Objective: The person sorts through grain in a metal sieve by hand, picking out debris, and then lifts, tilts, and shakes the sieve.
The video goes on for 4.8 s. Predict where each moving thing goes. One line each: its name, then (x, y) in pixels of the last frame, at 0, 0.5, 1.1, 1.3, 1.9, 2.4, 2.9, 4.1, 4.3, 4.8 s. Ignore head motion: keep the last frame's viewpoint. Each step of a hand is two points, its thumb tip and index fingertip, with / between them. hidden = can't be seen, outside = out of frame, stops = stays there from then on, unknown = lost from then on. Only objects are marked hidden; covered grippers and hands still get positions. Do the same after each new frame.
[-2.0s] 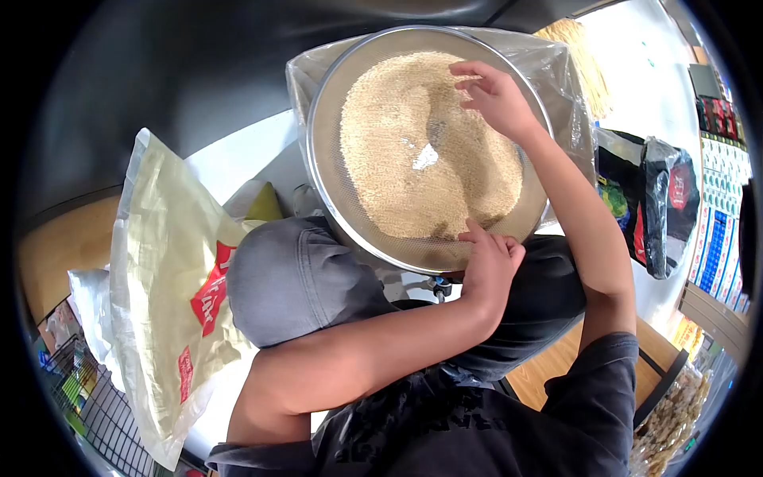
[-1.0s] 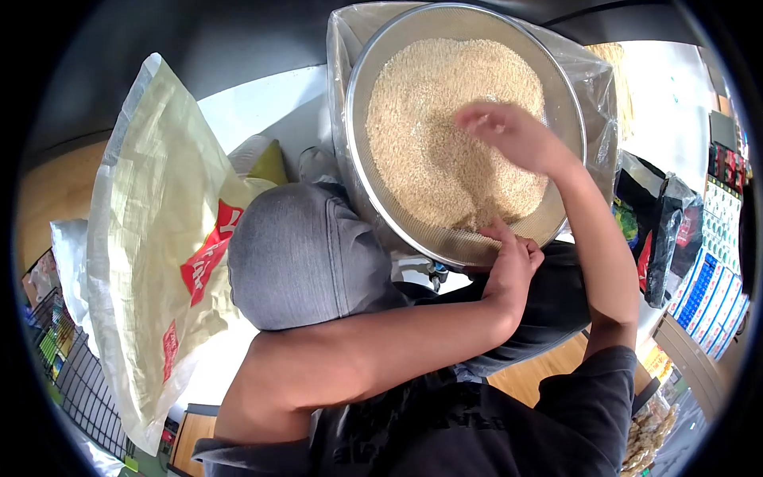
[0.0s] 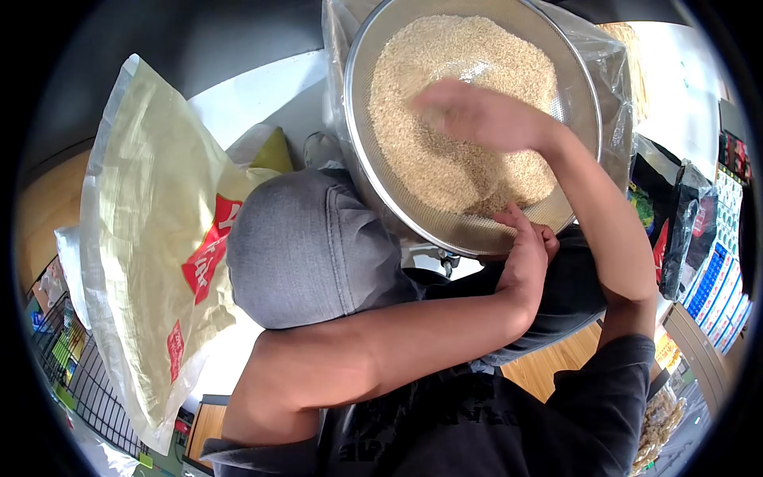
round metal sieve with grain: (472, 122) (471, 121) (472, 119) (471, 118) (473, 117) (474, 118) (474, 119) (493, 131) (492, 129) (495, 143)
left hand: (511, 249)/(529, 228) (511, 246)/(534, 224) (512, 245)/(533, 225) (516, 247)/(533, 226) (516, 245)/(529, 226) (510, 245)/(530, 225) (509, 249)/(529, 230) (364, 92)/(343, 61) (368, 88)/(345, 50) (394, 113)/(370, 58)
right hand: (444, 110)/(423, 86) (510, 86)/(497, 71) (480, 168)/(450, 133) (467, 197)/(433, 171) (441, 103)/(421, 79) (466, 52)/(466, 28) (486, 204)/(457, 187) (593, 146)/(592, 139) (604, 131)/(611, 112) (518, 91)/(513, 80)

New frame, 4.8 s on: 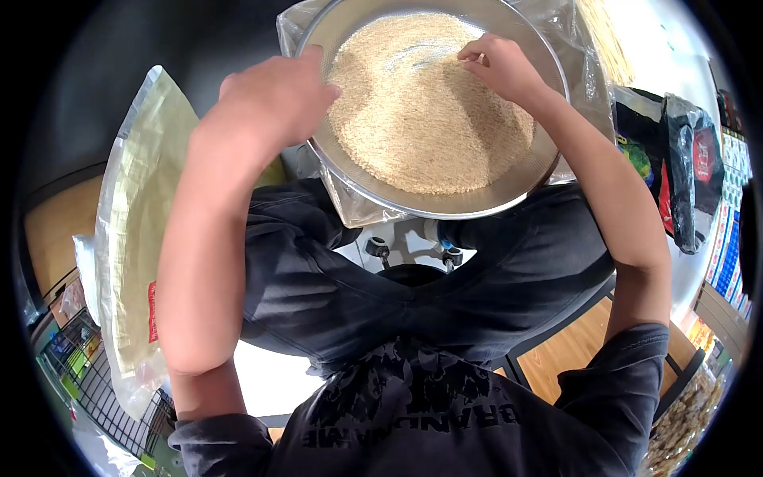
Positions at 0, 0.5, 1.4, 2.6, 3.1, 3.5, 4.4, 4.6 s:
round metal sieve with grain: (432, 100) (422, 100) (419, 100) (461, 82) (428, 91) (427, 98) (418, 108) (416, 110)
left hand: (327, 88)/(308, 54) (324, 91)/(308, 66) (319, 87)/(305, 63) (311, 74)/(300, 52) (263, 64)/(256, 59) (292, 66)/(278, 65) (296, 70)/(279, 64) (283, 69)/(263, 57)
right hand: (467, 63)/(462, 55) (464, 63)/(461, 56) (483, 35)/(483, 30) (582, 59)/(590, 68) (572, 62)/(579, 71) (552, 71)/(558, 76) (500, 103)/(497, 98) (499, 103)/(497, 98)

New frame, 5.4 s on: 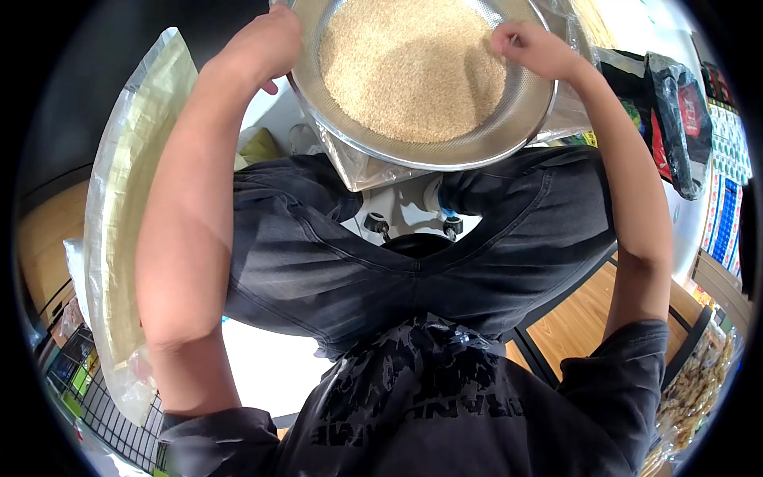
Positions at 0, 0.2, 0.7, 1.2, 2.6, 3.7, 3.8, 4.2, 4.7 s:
round metal sieve with grain: (420, 64) (422, 58) (427, 54) (423, 61) (417, 71) (456, 43) (445, 42) (422, 46) (427, 43)
left hand: (296, 34)/(277, 31) (278, 42)/(280, 30) (295, 34)/(277, 30) (296, 36)/(276, 33) (294, 38)/(274, 29) (300, 29)/(289, 18) (289, 17)/(272, 12) (256, 36)/(245, 28) (262, 28)/(247, 26)
right hand: (495, 49)/(495, 48) (540, 23)/(535, 23) (585, 30)/(574, 26) (490, 46)/(478, 44) (462, 64)/(455, 65) (565, 22)/(570, 41) (556, 19)/(563, 37) (544, 17)/(552, 35) (555, 15)/(562, 33)

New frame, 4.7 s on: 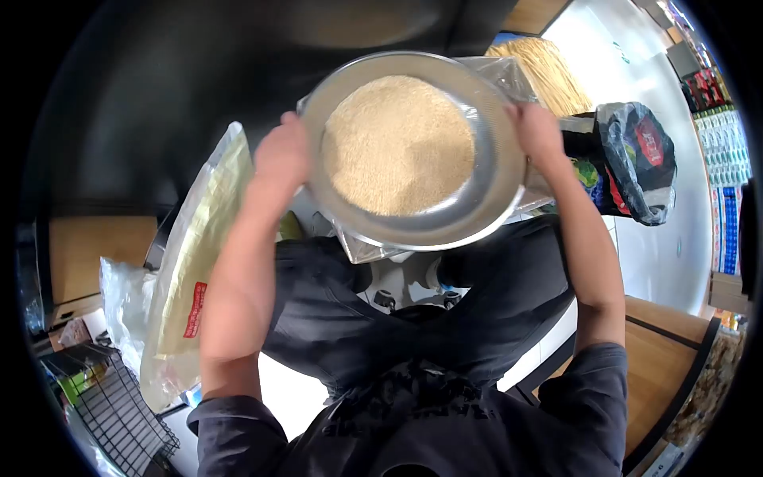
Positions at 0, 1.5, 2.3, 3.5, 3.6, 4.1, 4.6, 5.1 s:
round metal sieve with grain: (411, 151) (418, 158) (418, 156) (403, 128) (412, 126) (414, 130) (406, 131) (405, 139)
left hand: (299, 138)/(288, 134) (327, 141)/(309, 133) (325, 146)/(316, 141) (273, 93)/(267, 81) (281, 94)/(275, 83) (288, 97)/(278, 86) (281, 99)/(273, 90) (291, 107)/(280, 97)
right hand: (508, 106)/(518, 118) (503, 115)/(516, 126) (498, 155)/(493, 162) (515, 162)/(510, 153) (526, 158)/(521, 146) (524, 160)/(522, 148) (508, 157)/(509, 142) (511, 159)/(509, 147)

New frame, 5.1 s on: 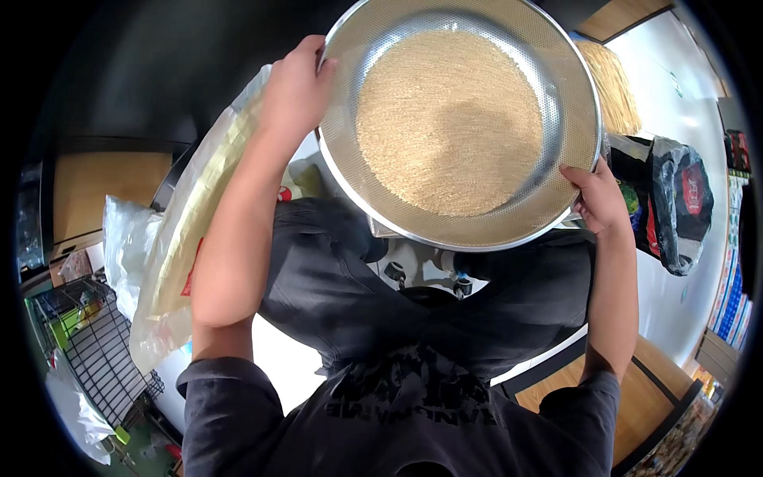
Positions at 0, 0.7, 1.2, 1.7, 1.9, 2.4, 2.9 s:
round metal sieve with grain: (459, 118) (462, 128) (465, 132) (464, 133) (464, 135) stops
left hand: (335, 57)/(324, 45) (351, 94)/(344, 74) (416, 120)/(422, 118) (428, 125)/(429, 120) (429, 126)/(430, 121) (432, 128)/(430, 123) (436, 128)/(436, 122)

